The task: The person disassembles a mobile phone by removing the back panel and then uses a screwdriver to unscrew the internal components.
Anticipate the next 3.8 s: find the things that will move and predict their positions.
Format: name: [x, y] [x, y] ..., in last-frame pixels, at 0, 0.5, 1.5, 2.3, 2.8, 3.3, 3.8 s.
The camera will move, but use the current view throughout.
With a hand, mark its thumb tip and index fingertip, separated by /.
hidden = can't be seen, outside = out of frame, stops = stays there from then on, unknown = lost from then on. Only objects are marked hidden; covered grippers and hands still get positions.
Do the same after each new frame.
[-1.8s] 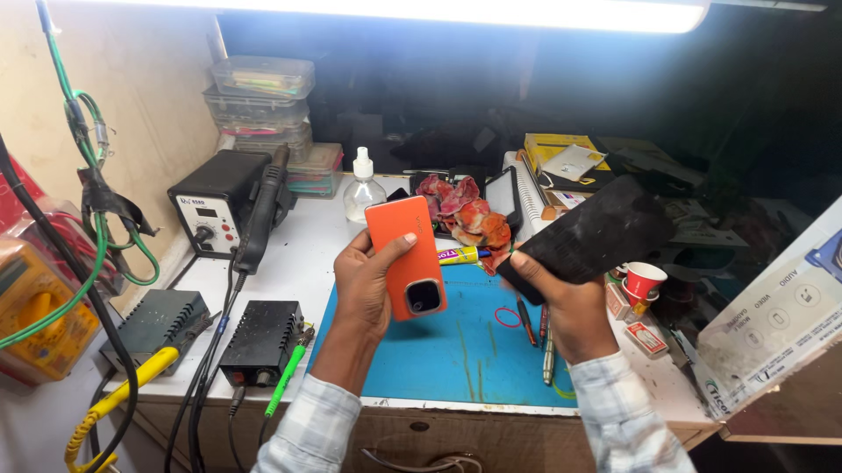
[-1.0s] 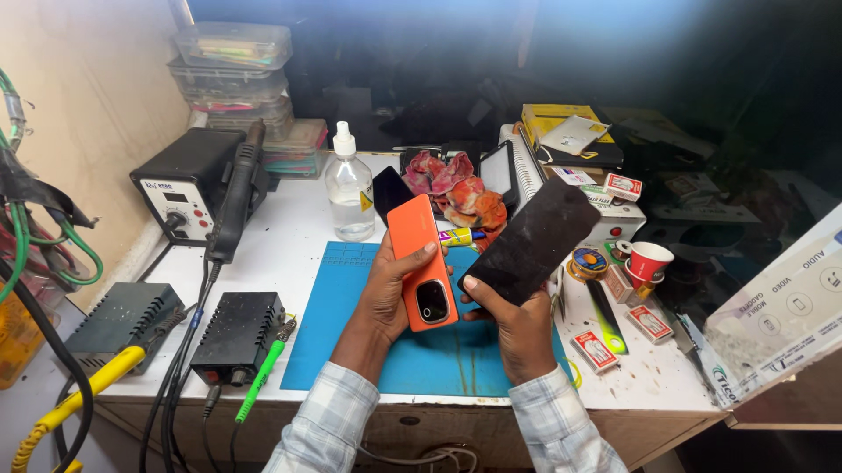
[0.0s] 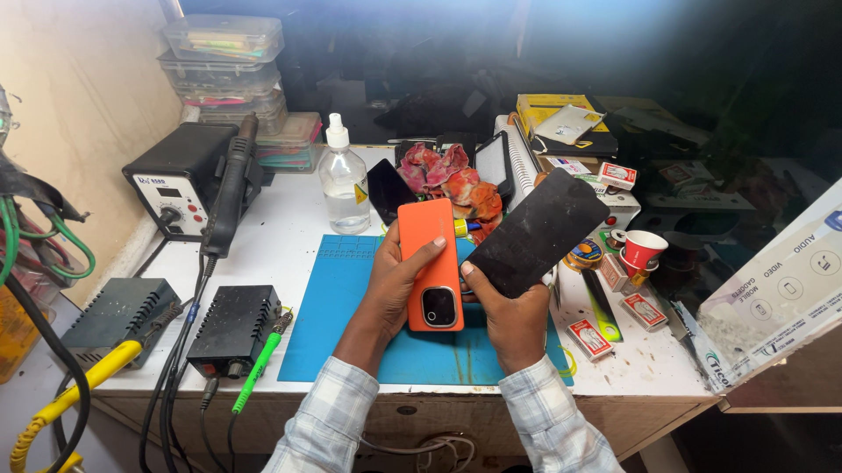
orange smartphone: [430, 265] [424, 278] [433, 294] stops
thin black metal pry sheet: [535, 234] [524, 233] [529, 219] [518, 213] [516, 207] stops
left hand: [441, 240]/[431, 217] [434, 243]/[414, 210] [449, 251]/[441, 229] [448, 249]/[437, 230] [456, 268]/[438, 228] [460, 271]/[438, 228] [463, 274]/[438, 227]
right hand: [467, 269]/[471, 266] [461, 273]/[465, 270] [462, 253]/[461, 249] [460, 244]/[465, 244] [457, 244]/[454, 245] [458, 242]/[457, 244] [464, 241]/[461, 247]

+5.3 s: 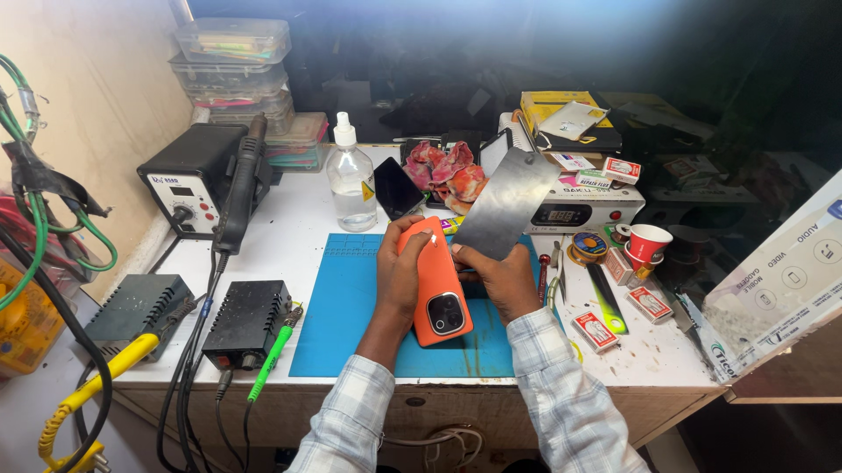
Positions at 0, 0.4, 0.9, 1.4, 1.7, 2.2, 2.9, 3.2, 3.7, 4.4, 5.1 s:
orange smartphone: [435, 281] [448, 290] [450, 300] [424, 270] [424, 268] [411, 252] [413, 260] [415, 261] [417, 267] [417, 263] [408, 229]
thin black metal pry sheet: [507, 205] [531, 199] [527, 206] [531, 204] [530, 200] [527, 197] [529, 197] [529, 197] [529, 195] [536, 198] [538, 197]
left hand: [425, 234]/[424, 224] [472, 264]/[452, 226] [484, 280]/[464, 237] [459, 279]/[446, 204] [450, 283]/[442, 205] [441, 280]/[436, 206] [454, 285]/[446, 217] [455, 288]/[447, 218] [458, 295]/[455, 227] [471, 294]/[448, 219] [382, 216]/[376, 209]
right hand: [457, 247]/[459, 244] [473, 235]/[473, 230] [482, 234]/[481, 235] [477, 234]/[475, 228] [475, 234]/[475, 230] [472, 237]/[474, 230] [471, 235]/[472, 231] [471, 236]/[474, 230] [473, 235]/[475, 232] stops

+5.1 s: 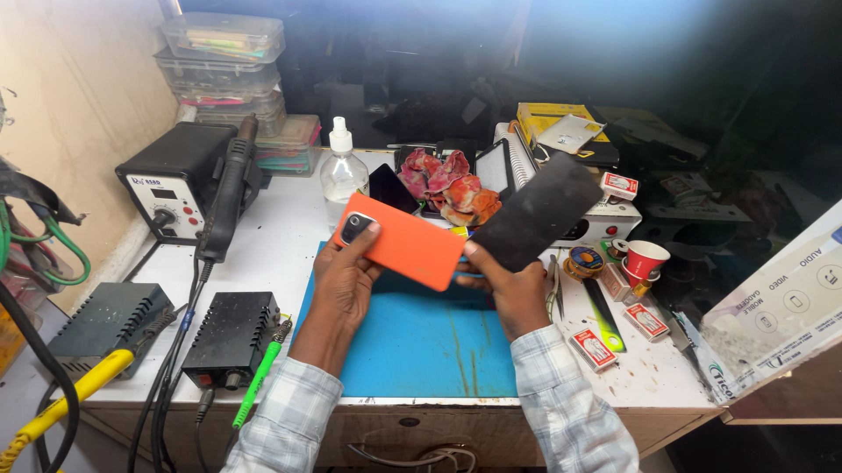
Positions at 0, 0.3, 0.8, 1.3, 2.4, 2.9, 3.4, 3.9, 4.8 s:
orange smartphone: [400, 242] [378, 255] [379, 263] [381, 265] [381, 270] [382, 271] [390, 265] [394, 253] [391, 252]
thin black metal pry sheet: [535, 214] [495, 220] [493, 219] [489, 224] [475, 226] [477, 227] stops
left hand: [373, 228]/[368, 219] [373, 230]/[337, 211] [375, 232]/[330, 236] [381, 233]/[338, 231] [381, 235]/[341, 228] [383, 232]/[345, 228] [400, 243]/[349, 221] [431, 257]/[341, 214] [419, 260]/[335, 217]
right hand: [472, 247]/[469, 240] [442, 267]/[443, 262] [441, 262]/[445, 265] [442, 266]/[445, 269] [434, 276]/[442, 285] [436, 276]/[440, 280] [438, 274]/[441, 276] [438, 272]/[439, 266] [438, 274]/[434, 272]

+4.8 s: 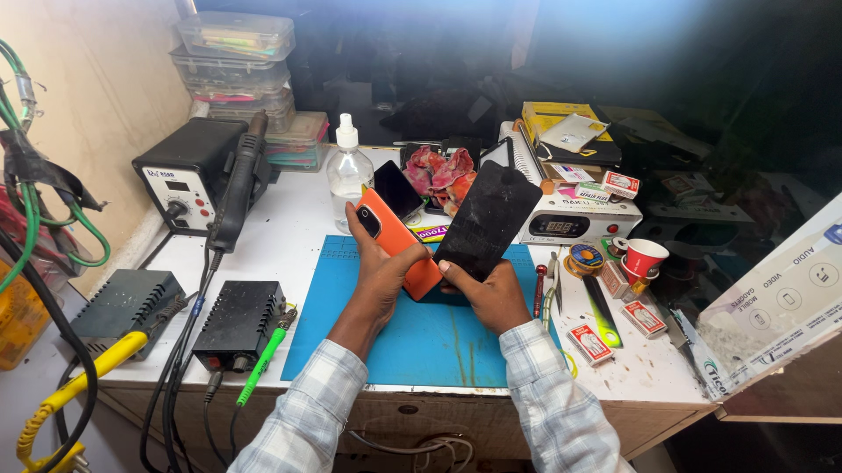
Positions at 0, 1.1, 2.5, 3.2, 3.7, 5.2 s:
orange smartphone: [399, 244] [415, 244] [424, 242] [424, 246] [420, 245] [447, 256]
thin black metal pry sheet: [488, 222] [492, 224] [494, 226] [517, 217] [519, 218] [556, 191]
left hand: [425, 252]/[345, 210] [442, 271]/[380, 185] [451, 270]/[388, 183] [451, 274]/[391, 180] [453, 271]/[391, 182] [469, 287]/[428, 188]
right hand: [443, 266]/[441, 265] [451, 255]/[452, 257] [451, 253]/[453, 245] [455, 251]/[456, 247] [454, 254]/[457, 248] [479, 206]/[480, 208]

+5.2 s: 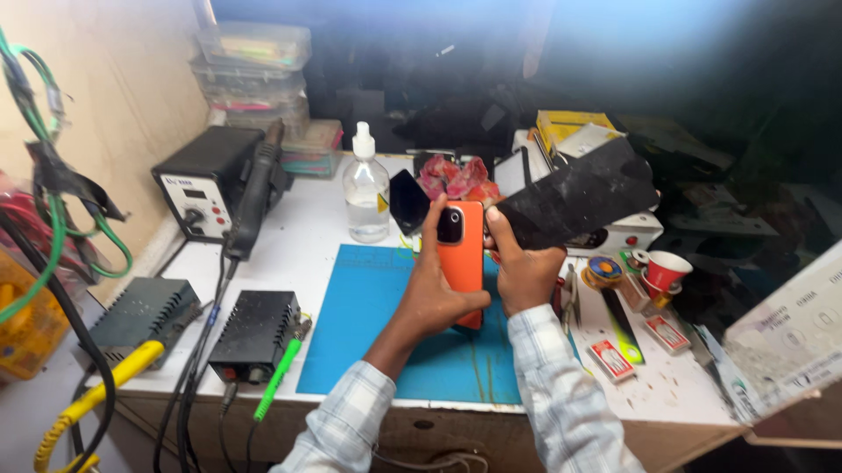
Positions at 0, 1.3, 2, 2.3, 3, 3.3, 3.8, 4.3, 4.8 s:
orange smartphone: [460, 263] [436, 251] [428, 266] [415, 272] [406, 255] [397, 250] [395, 251] [411, 263] [410, 272]
thin black metal pry sheet: [575, 197] [521, 193] [467, 221] [469, 196] [436, 175] [421, 159] [417, 159] [444, 223] [450, 190]
clear spray bottle with white nozzle: [366, 192] [366, 192] [366, 192] [366, 192] [495, 219] [458, 291] [455, 290] [415, 156] [349, 186]
left hand: [483, 295]/[441, 192] [464, 272]/[390, 201] [433, 244]/[430, 233] [425, 244]/[424, 233] [405, 228]/[408, 214] [394, 227]/[397, 210] [393, 226]/[395, 210] [407, 234]/[408, 227] [412, 243]/[414, 230]
right hand: [493, 212]/[495, 213] [460, 234]/[462, 237] [494, 190]/[519, 183] [332, 146]/[368, 115] [517, 123]/[526, 71] [418, 219]/[419, 193] [414, 216]/[423, 197] [426, 77]/[436, 50] [333, 138]/[353, 116]

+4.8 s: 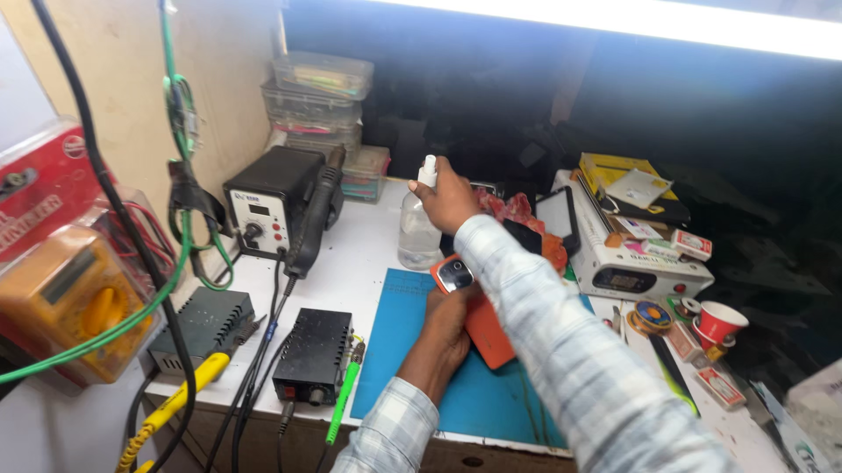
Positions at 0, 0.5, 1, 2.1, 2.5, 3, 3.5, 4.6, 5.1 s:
orange smartphone: [476, 311] [487, 302] [499, 311] [521, 318] [534, 323] [538, 324] [525, 311] [533, 324] [509, 307]
thin black metal pry sheet: [522, 236] [534, 250] [587, 256] [633, 251] [654, 253] [655, 251] [648, 249] [656, 244] [658, 258]
left hand: [482, 284]/[481, 271] [490, 276]/[489, 271] [531, 312]/[467, 246] [543, 327]/[517, 247] [555, 337]/[532, 252] [559, 337]/[540, 254] [550, 330]/[524, 230] [549, 353]/[562, 265] [532, 329]/[513, 246]
right hand: [412, 179]/[431, 159] [545, 268]/[542, 277] [536, 293]/[532, 298] [560, 276]/[557, 267] [578, 273]/[575, 269] [584, 273]/[574, 271] [579, 275]/[573, 279] [585, 277]/[581, 271] [601, 271]/[602, 273]

